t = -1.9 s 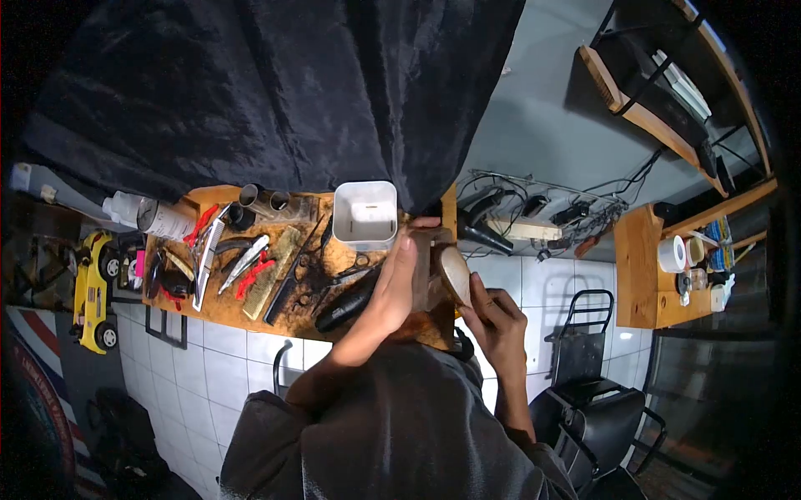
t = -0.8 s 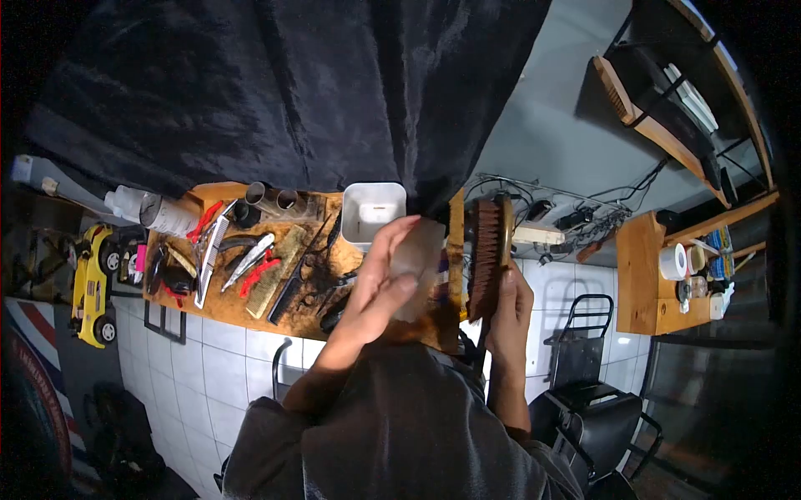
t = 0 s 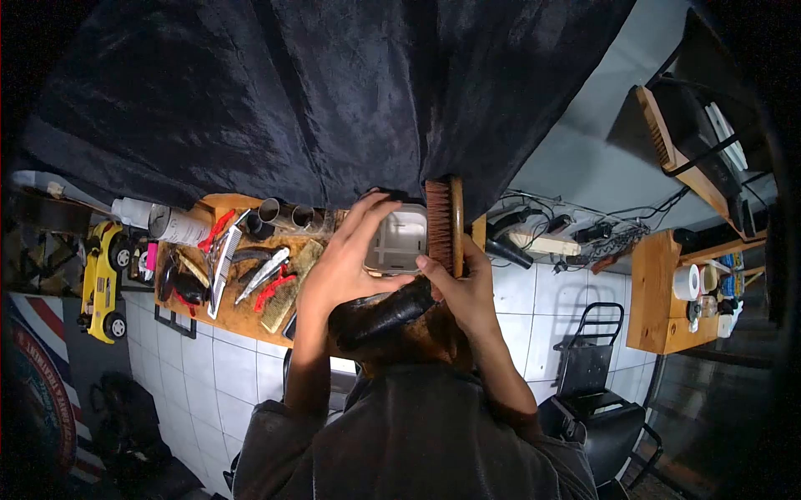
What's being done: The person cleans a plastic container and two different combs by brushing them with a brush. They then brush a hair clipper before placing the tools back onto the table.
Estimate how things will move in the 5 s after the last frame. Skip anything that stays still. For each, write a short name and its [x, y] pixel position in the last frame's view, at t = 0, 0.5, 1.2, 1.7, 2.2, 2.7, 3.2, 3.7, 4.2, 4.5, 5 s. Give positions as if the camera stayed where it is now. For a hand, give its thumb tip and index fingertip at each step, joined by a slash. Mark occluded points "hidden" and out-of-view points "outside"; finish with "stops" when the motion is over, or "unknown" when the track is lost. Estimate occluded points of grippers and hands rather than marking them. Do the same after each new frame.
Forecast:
wooden bristle brush: [447, 234] [444, 234] [441, 235] [494, 248] [531, 282] [524, 276] [500, 298] [566, 289] [538, 297] [547, 302] [527, 309]
left hand: [406, 277]/[396, 203] [408, 276]/[391, 202] [412, 269]/[392, 198] [406, 266]/[389, 214] [491, 319]/[499, 299] [503, 313]/[502, 305] [499, 251]/[508, 238] [517, 347]/[519, 339] [471, 311]/[481, 293] [480, 316]/[488, 301] [443, 326]/[451, 313]
right hand: [422, 260]/[432, 248] [422, 256]/[434, 248] [423, 256]/[434, 249] [497, 246]/[476, 237] [516, 323]/[513, 291] [526, 331]/[525, 302] [511, 352]/[518, 323] [549, 333]/[561, 316] [522, 336]/[527, 326] [525, 335]/[530, 328] [497, 335]/[504, 330]

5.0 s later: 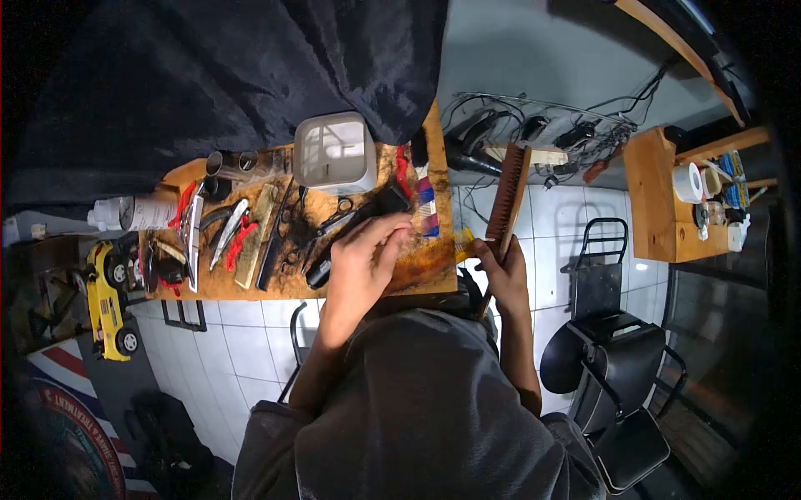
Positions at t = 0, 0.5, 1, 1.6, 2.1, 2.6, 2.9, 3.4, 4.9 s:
wooden bristle brush: [507, 210] [505, 204] [510, 205] [527, 201] [530, 196] [545, 196] [547, 186] [537, 174] [544, 165]
large amber comb: [432, 259] [420, 256] [418, 260] [416, 259] [415, 257] [407, 255] [400, 246] [378, 235] [379, 214]
left hand: [400, 233]/[405, 217] [398, 241]/[401, 223] [409, 251]/[411, 236] [398, 253]/[401, 236] [393, 253]/[396, 235] [370, 240]/[372, 225] [373, 239]/[374, 224] [356, 235]/[359, 221] [360, 227]/[364, 215]
right hand: [478, 243]/[486, 239] [473, 242]/[479, 235] [476, 242]/[482, 235] [488, 236]/[494, 228] [489, 233]/[499, 225] [502, 231]/[509, 229] [502, 223]/[508, 223] [494, 213]/[501, 211] [501, 200]/[503, 204]

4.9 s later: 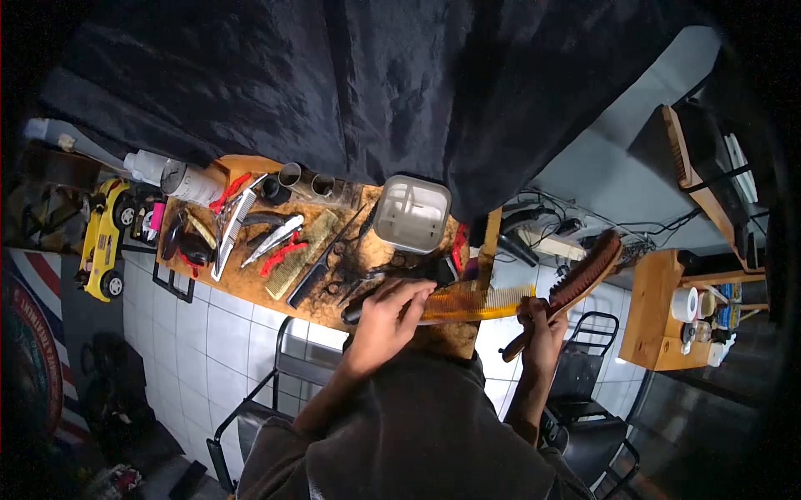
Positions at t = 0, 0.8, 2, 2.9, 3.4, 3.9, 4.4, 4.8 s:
wooden bristle brush: [577, 281] [583, 277] [435, 322] [439, 338] [431, 348] [557, 313] [492, 384] [422, 419]
large amber comb: [463, 304] [467, 297] [473, 272] [473, 280] [457, 296] [436, 334] [419, 302] [386, 313]
left hand: [424, 295]/[430, 285] [432, 292]/[434, 277] [413, 311]/[421, 313] [416, 320]/[420, 314] [401, 335]/[405, 327] [384, 330]/[392, 323] [354, 279]/[353, 260] [364, 353]/[401, 328]
right hand: [535, 300]/[535, 302] [540, 296]/[536, 299] [454, 365]/[468, 330] [466, 374]/[472, 341] [454, 385]/[463, 349] [525, 336]/[534, 323] [464, 374]/[465, 382] [392, 400]/[392, 402]

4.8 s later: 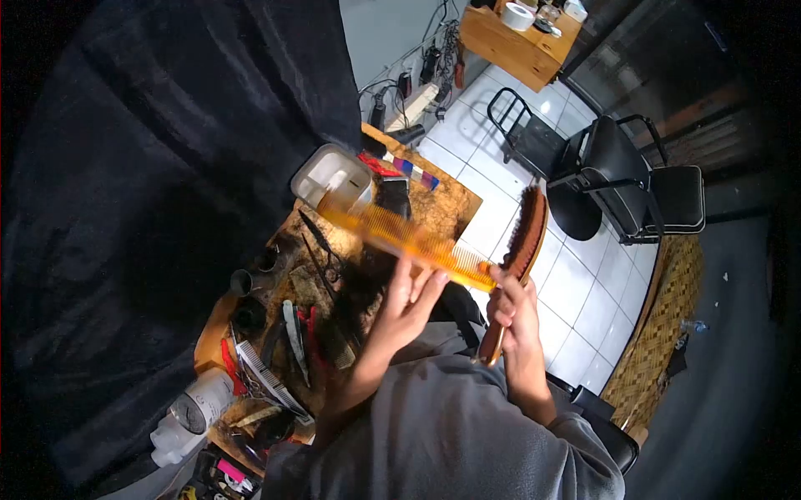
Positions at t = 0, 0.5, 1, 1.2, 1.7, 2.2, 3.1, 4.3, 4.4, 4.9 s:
wooden bristle brush: [522, 247] [462, 289] [474, 206] [446, 128] [445, 149] [401, 239] [392, 262] [467, 344] [478, 282] [445, 332]
large amber comb: [408, 241] [449, 198] [432, 195] [445, 191] [424, 228] [376, 339] [299, 291] [461, 235] [464, 235] [424, 229]
left hand: [439, 273]/[427, 233] [423, 204]/[464, 209] [411, 205]/[439, 216] [425, 195]/[452, 199] [400, 240]/[438, 236] [346, 328]/[388, 304] [309, 315]/[286, 277] [438, 233]/[465, 237] [436, 239]/[459, 238] [396, 236]/[431, 233]
right hand: [494, 270]/[496, 272] [502, 303]/[488, 268] [509, 205]/[491, 185] [478, 150]/[475, 137] [476, 172]/[474, 150] [436, 268]/[428, 234] [425, 314]/[411, 270] [504, 342]/[503, 309] [503, 312]/[505, 277] [484, 339]/[473, 304]

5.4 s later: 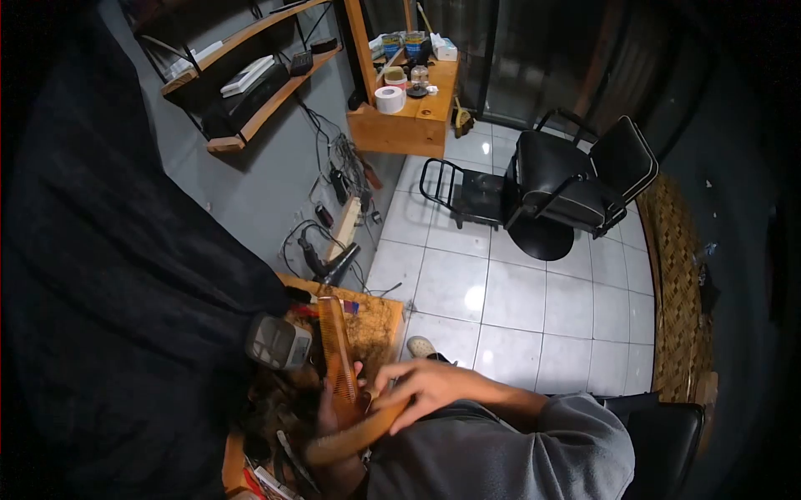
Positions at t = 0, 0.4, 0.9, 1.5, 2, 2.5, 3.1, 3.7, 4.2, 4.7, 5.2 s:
wooden bristle brush: [359, 432] [367, 303] [339, 371] [319, 372] [322, 432] [322, 354] [311, 323] [275, 356] [275, 353] [278, 349] [273, 362]
large amber comb: [338, 359] [336, 383] [327, 405] [318, 404] [310, 399] [270, 425] [290, 428] [307, 444] [311, 447] [313, 441] [303, 444]
left hand: [322, 381]/[345, 362] [318, 403]/[335, 380] [309, 414]/[321, 390] [300, 414]/[317, 390] [298, 418]/[320, 397] [278, 428]/[261, 415] [294, 431]/[296, 417] [315, 433]/[314, 418] [322, 436]/[327, 425] [320, 433]/[325, 427] [308, 433]/[319, 428]
right hand: [398, 432]/[376, 411] [385, 336]/[391, 306] [371, 365]/[361, 337] [350, 373]/[339, 353] [357, 420]/[344, 404] [356, 379]/[344, 365] [321, 369]/[312, 336] [317, 384]/[290, 349] [317, 384]/[294, 353] [315, 375]/[296, 343] [304, 386]/[291, 353]

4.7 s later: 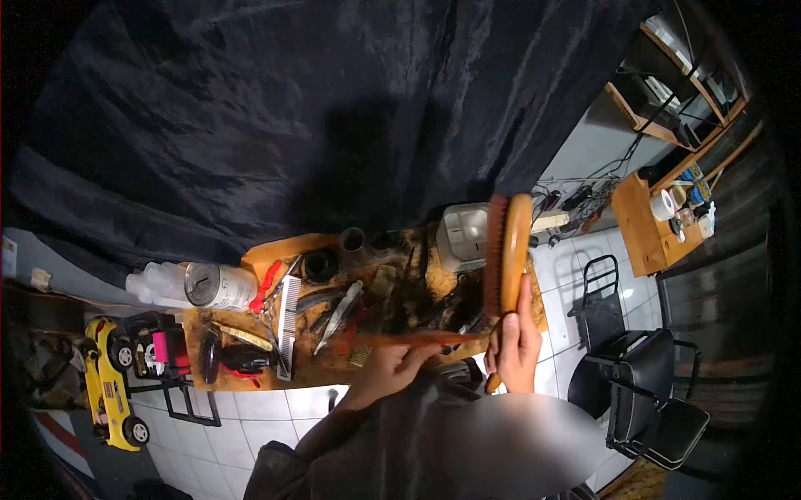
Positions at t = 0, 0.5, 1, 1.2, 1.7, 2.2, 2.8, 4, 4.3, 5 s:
wooden bristle brush: [508, 262] [489, 263] [482, 264] [466, 287] [475, 278] [467, 275] [412, 297] [428, 294] [485, 258] [399, 318]
large amber comb: [407, 339] [403, 334] [412, 347] [364, 297] [370, 295] [376, 313] [341, 306] [399, 300] [418, 328] [410, 261]
left hand: [427, 344]/[429, 341] [432, 338]/[432, 340] [449, 348]/[453, 345] [398, 297]/[411, 296] [398, 302]/[410, 296] [397, 309]/[412, 298] [362, 303]/[369, 294] [396, 317]/[403, 300] [426, 337]/[431, 305] [360, 307]/[367, 285]
right hand: [510, 316]/[523, 278] [494, 312]/[506, 276] [487, 314]/[498, 274] [484, 337]/[487, 296] [486, 329]/[491, 291] [474, 331]/[482, 290] [443, 345]/[439, 305] [448, 348]/[452, 306] [477, 330]/[487, 287] [443, 367]/[438, 327]

